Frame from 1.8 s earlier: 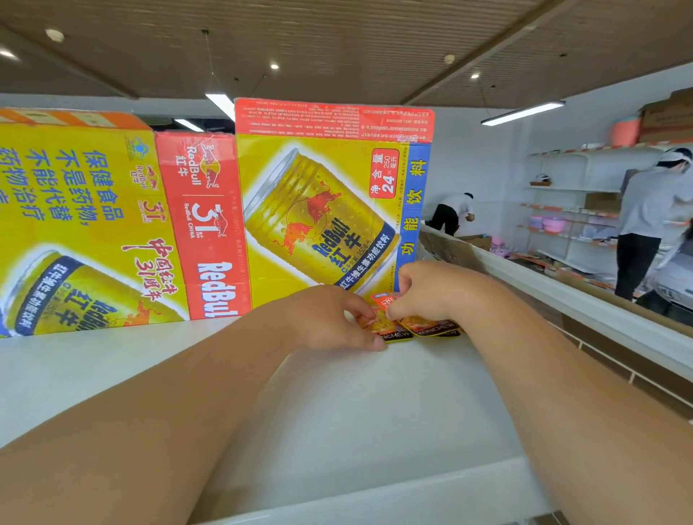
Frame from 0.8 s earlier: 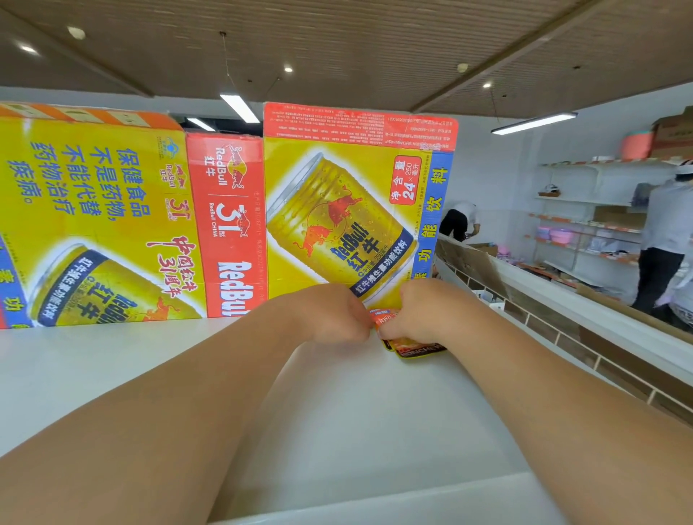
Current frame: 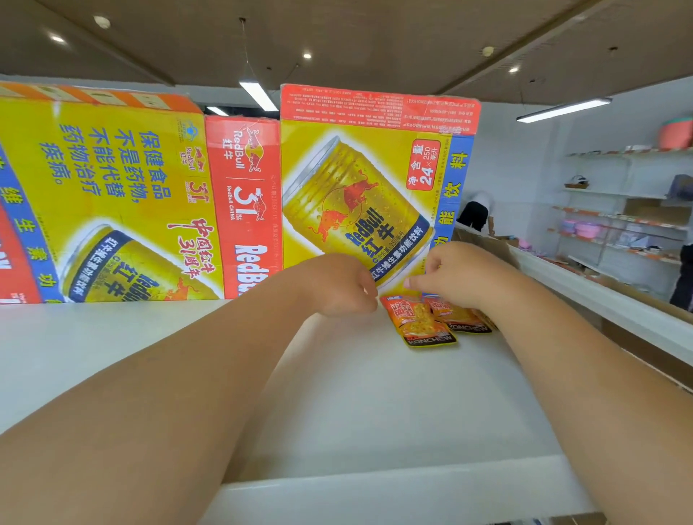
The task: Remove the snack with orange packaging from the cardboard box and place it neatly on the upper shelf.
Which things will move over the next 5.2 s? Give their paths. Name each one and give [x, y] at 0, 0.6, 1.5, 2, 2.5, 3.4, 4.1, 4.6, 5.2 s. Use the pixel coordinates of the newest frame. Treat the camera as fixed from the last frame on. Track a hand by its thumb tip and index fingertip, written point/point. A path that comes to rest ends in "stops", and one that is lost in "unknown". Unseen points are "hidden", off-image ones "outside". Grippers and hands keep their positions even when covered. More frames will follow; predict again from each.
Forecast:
left hand: [370, 299]/[372, 300] [233, 291]/[251, 260] unknown
right hand: [404, 280]/[437, 283] [268, 266]/[289, 264] outside outside outside outside outside outside outside

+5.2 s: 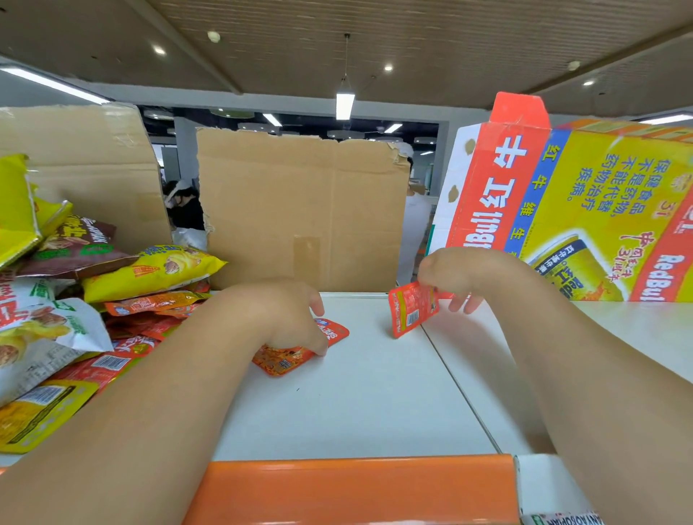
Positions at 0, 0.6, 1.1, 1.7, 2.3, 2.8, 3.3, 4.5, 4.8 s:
orange-red snack packet: [300, 349] [316, 345] [441, 324] outside outside outside outside outside hidden
orange-red snack packet: [415, 307] [447, 336] [609, 357] outside outside outside outside outside hidden
left hand: [328, 346]/[325, 309] [347, 340]/[343, 312] [483, 324]/[475, 299] outside outside/[691, 313] outside outside outside/[682, 266] [577, 281]/[550, 271]
right hand: [430, 280]/[428, 291] [431, 345]/[428, 321] [598, 361]/[590, 338] outside outside outside outside outside/[687, 263] [618, 276]/[586, 264]

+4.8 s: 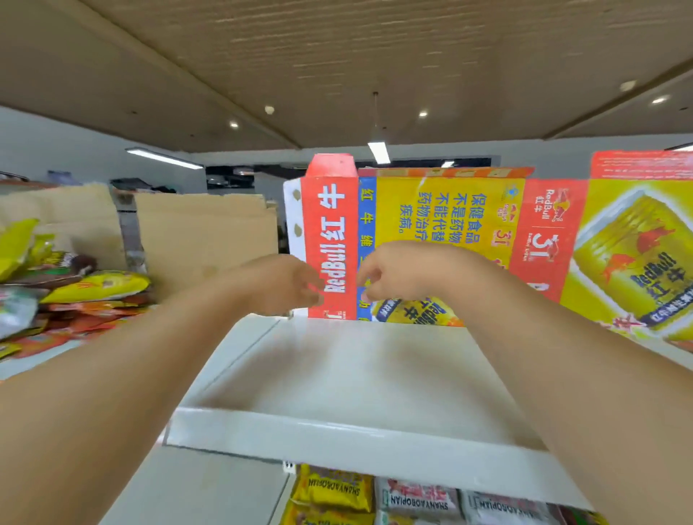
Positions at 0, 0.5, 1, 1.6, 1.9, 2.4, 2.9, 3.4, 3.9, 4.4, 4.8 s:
yellow-orange Konchew snack packet: hidden hidden hidden [120, 314] [124, 316] [106, 291] [111, 343] [104, 354] [108, 343] [123, 310] [257, 290]
orange-red snack packet: hidden hidden hidden [124, 330] [114, 325] [134, 309] [175, 313] [174, 335] [200, 331] [197, 304] [365, 302]
left hand: [326, 295]/[327, 289] [120, 313]/[127, 311] [114, 331]/[129, 323] [111, 309]/[119, 309] [110, 338]/[137, 321] [96, 280]/[96, 288] [112, 300]/[122, 300] [121, 336]/[133, 328] [116, 345]/[139, 321] [120, 326]/[143, 299] [261, 304]/[279, 282]
right hand: [360, 293]/[355, 284] [148, 312]/[160, 306] [122, 335]/[119, 332] [130, 339]/[153, 344] [112, 334]/[143, 323] [149, 299]/[154, 303] [182, 286]/[182, 291] [184, 337]/[173, 329] [182, 341]/[202, 327] [179, 312]/[208, 306] [337, 301]/[368, 299]

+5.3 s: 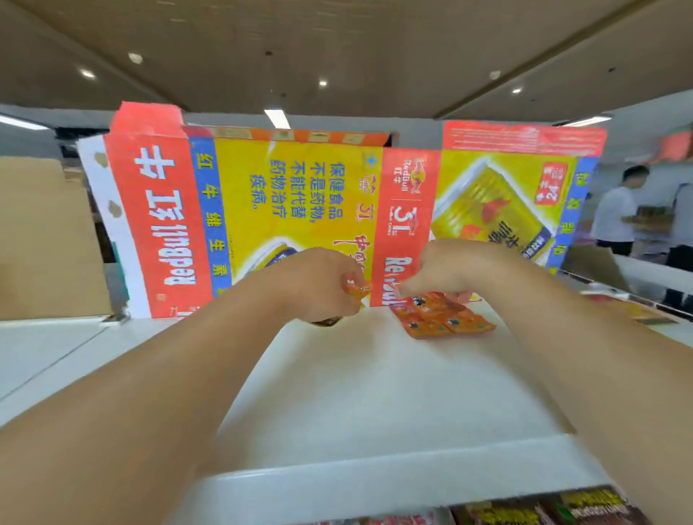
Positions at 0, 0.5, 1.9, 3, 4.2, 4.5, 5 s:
yellow-orange Konchew snack packet: [346, 297] [325, 303] [333, 312] [364, 287] [662, 315] [661, 302] [609, 308]
orange-red snack packet: [409, 302] [374, 323] [381, 324] stops
left hand: [357, 302]/[367, 287] [339, 304]/[344, 293] [349, 306]/[351, 294] [335, 266]/[355, 256] [516, 312]/[523, 284] [585, 299]/[584, 286] [580, 296]/[574, 274]
right hand: [392, 294]/[429, 290] [369, 272]/[399, 278] [383, 322]/[360, 312] [351, 272]/[364, 274] [656, 327]/outside [661, 317]/outside [604, 307]/[639, 310]

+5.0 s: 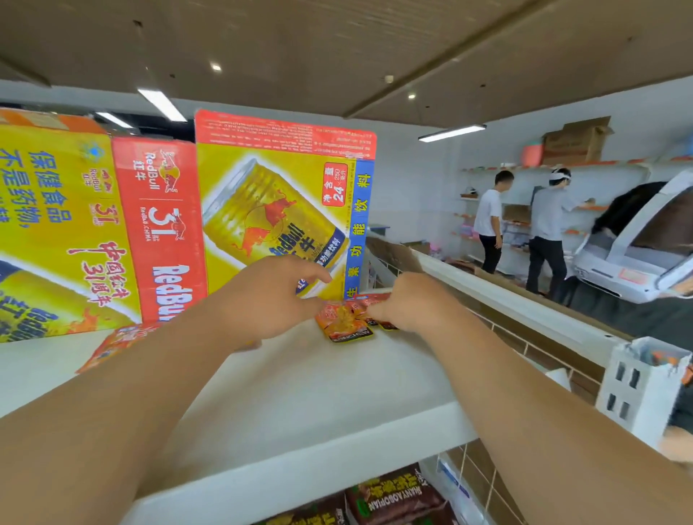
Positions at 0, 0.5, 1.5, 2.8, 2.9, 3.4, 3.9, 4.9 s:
left hand: [328, 301]/[334, 279] [351, 340]/[364, 317] [349, 341]/[361, 311] outside outside unknown
right hand: [370, 308]/[399, 309] [361, 310]/[389, 310] [358, 306]/[390, 309] outside outside outside outside outside

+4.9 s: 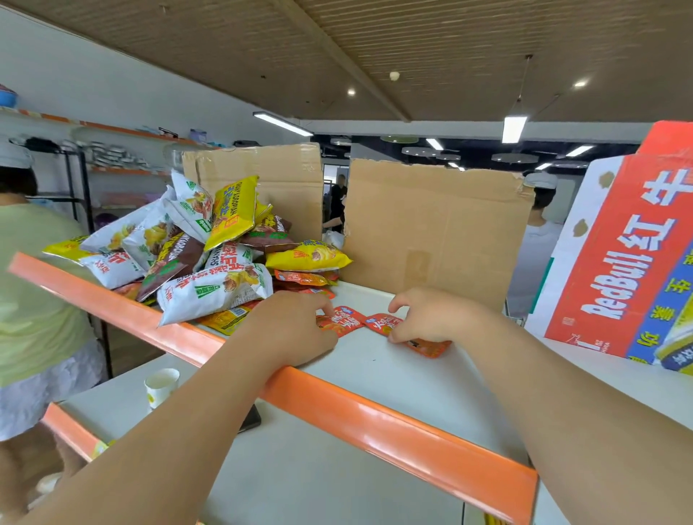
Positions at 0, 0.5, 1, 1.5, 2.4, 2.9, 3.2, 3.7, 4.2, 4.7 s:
orange-red snack packet: [407, 334] [407, 335] [417, 325] [481, 279] outside outside outside outside outside outside
orange-red snack packet: [339, 322] [337, 324] [346, 323] [395, 286] outside outside outside outside outside outside
left hand: [337, 330]/[336, 312] [360, 335]/[340, 311] [353, 329]/[346, 302] [407, 288]/[387, 265] outside outside outside outside outside outside
right hand: [387, 336]/[387, 307] [383, 338]/[387, 309] [397, 323]/[402, 300] [462, 280]/[469, 260] outside outside outside outside outside outside

